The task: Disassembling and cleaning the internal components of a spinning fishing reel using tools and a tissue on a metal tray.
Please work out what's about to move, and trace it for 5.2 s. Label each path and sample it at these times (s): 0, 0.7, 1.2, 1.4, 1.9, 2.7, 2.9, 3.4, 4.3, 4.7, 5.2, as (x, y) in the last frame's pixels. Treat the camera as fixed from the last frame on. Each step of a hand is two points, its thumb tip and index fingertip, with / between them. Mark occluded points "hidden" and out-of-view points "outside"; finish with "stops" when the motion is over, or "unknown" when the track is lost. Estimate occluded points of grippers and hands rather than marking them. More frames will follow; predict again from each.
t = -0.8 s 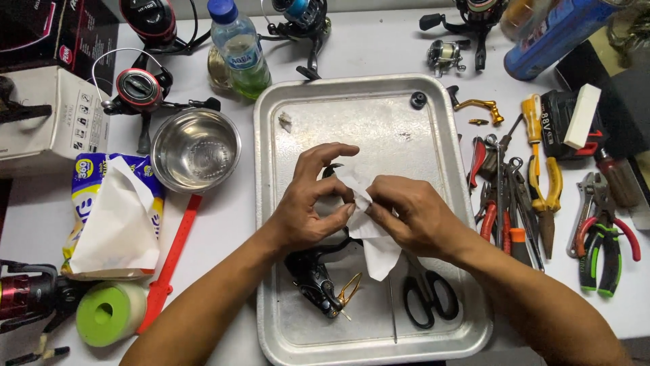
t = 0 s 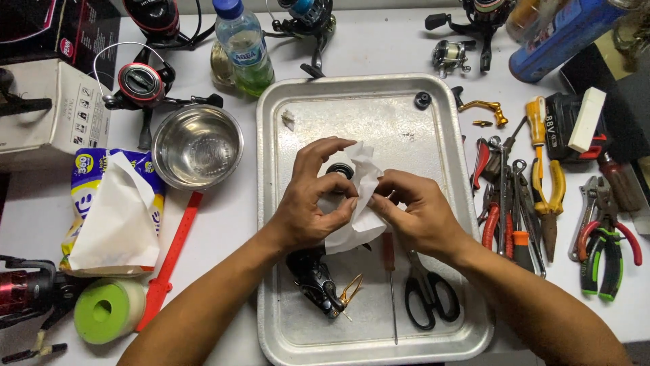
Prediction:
white tissue sheet: (357, 203) (370, 193) (362, 204) (362, 201) (362, 210) (358, 198) (360, 198) (363, 203) (364, 223) (361, 212) (361, 207)
right hand: (366, 196)/(364, 197) (384, 173)/(377, 173) (367, 197)/(365, 193) (372, 194)/(367, 191) (367, 203)/(362, 202) (368, 191)/(363, 191) (372, 187)/(367, 189) (379, 184)/(370, 188) (373, 201)/(374, 206) (372, 195)/(372, 198) (373, 193)/(370, 198)

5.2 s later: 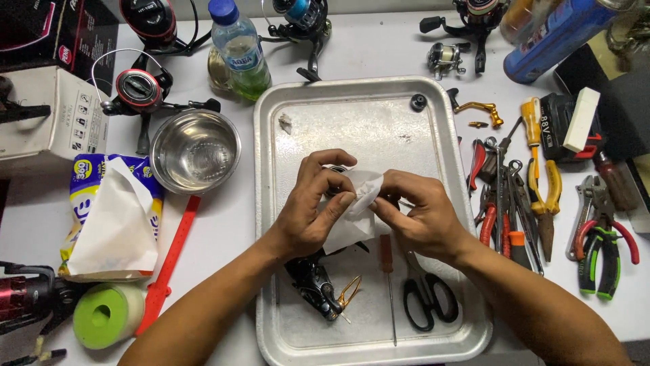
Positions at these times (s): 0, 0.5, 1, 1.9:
left hand: (348, 193)/(351, 195) (352, 196)/(350, 197) (350, 193)/(349, 194) (360, 204)/(356, 203)

